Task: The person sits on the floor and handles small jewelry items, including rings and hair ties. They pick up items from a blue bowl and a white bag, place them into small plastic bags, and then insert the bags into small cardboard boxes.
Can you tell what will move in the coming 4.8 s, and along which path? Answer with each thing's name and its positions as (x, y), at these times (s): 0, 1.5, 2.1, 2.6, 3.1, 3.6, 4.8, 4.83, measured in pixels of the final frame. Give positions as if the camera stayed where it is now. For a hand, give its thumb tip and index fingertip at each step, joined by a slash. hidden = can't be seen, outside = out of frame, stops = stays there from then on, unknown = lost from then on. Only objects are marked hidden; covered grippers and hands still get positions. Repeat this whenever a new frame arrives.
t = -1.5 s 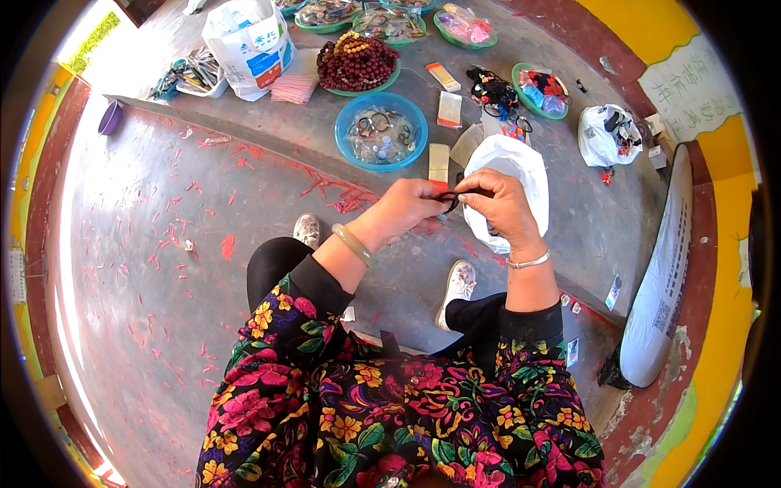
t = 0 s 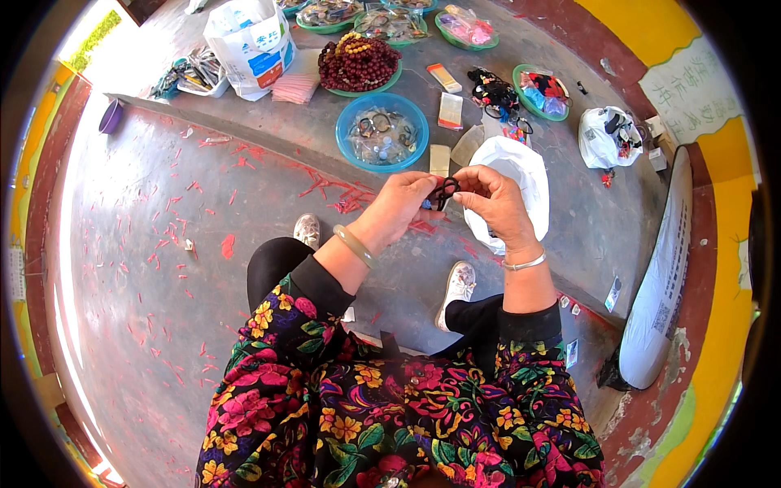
small clear plastic bag with red strip: (434, 188) (437, 193) (438, 196) (438, 197) (439, 204) (438, 205) (449, 182) (449, 183)
left hand: (433, 178)/(446, 183) (437, 185)/(449, 193) (438, 180)/(451, 188) (434, 178)/(449, 182) (434, 176)/(449, 179) (434, 179)/(448, 181) (432, 169)/(431, 174) (432, 167)/(429, 171)
right hand: (458, 197)/(457, 179) (451, 201)/(444, 193) (445, 208)/(445, 193) (449, 195)/(445, 187) (454, 185)/(452, 177) (450, 186)/(448, 181) (457, 185)/(455, 186) (460, 181)/(458, 183)

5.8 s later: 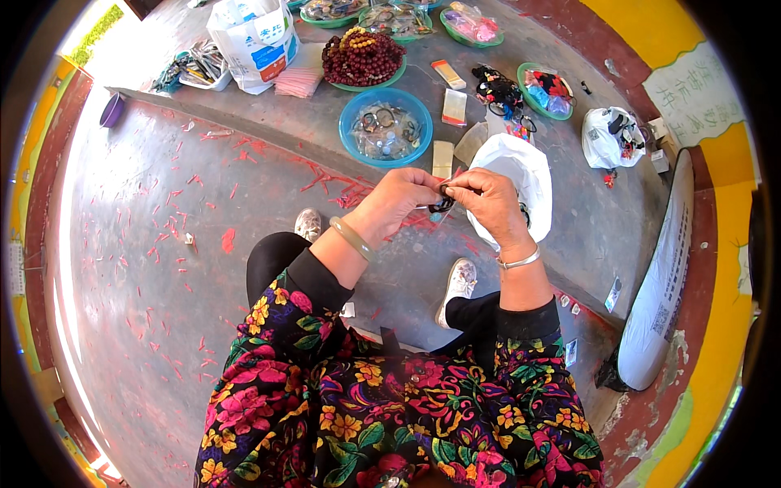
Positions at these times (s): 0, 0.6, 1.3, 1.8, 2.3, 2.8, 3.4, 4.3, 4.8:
black hair tie with blue charm: (441, 201) (442, 195) (439, 210) (438, 212) (436, 200) (436, 203) (440, 219) (443, 204) (450, 193)
small clear plastic bag with red strip: (439, 212) (431, 213) (445, 185) (446, 188) (437, 179) (440, 184) (442, 203) (447, 192) (450, 184)
left hand: (439, 194)/(442, 190) (439, 195)/(443, 188) (448, 204)/(455, 194) (451, 206)/(455, 191) (443, 193)/(440, 185) (445, 199)/(449, 183) (450, 210)/(457, 200) (445, 187)/(455, 185) (447, 180)/(456, 174)
right hand: (452, 192)/(452, 187) (454, 187)/(454, 183) (454, 198)/(455, 187) (451, 203)/(446, 194) (448, 192)/(452, 178) (453, 188)/(450, 176) (458, 198)/(459, 191) (458, 177)/(457, 168) (457, 176)/(453, 166)

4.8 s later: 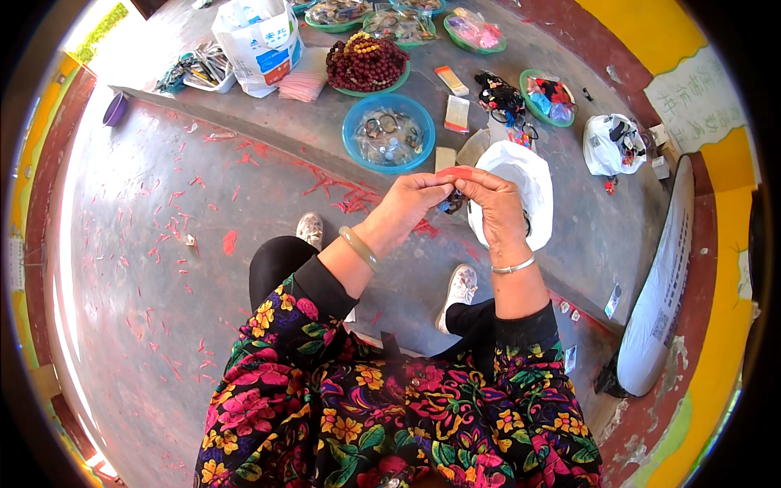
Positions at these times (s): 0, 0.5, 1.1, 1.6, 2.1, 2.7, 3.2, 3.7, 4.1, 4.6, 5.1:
black hair tie with blue charm: (453, 200) (451, 198) (447, 195) (446, 195) (446, 191) (439, 190) hidden hidden hidden hidden hidden
small clear plastic bag with red strip: (453, 190) (452, 187) (445, 183) (446, 180) (444, 176) (441, 178) (443, 190) (444, 193) (443, 201) stops
left hand: (450, 186)/(458, 181) (441, 176)/(446, 176) (429, 169)/(437, 171) (429, 169)/(440, 168) (427, 163)/(436, 163) (427, 164)/(439, 161) (443, 179)/(452, 173) (440, 189)/(448, 181) (440, 192)/(449, 184) (439, 196)/(447, 191) (437, 202)/(445, 197)
right hand: (459, 182)/(455, 172) (460, 180)/(457, 174) (462, 177)/(459, 173) (458, 178)/(457, 175) (458, 175)/(455, 170) (458, 176)/(453, 174) (453, 181)/(453, 172) (451, 188)/(451, 180) (451, 189)/(454, 184) (452, 195)/(451, 189) (452, 197)/(451, 193)

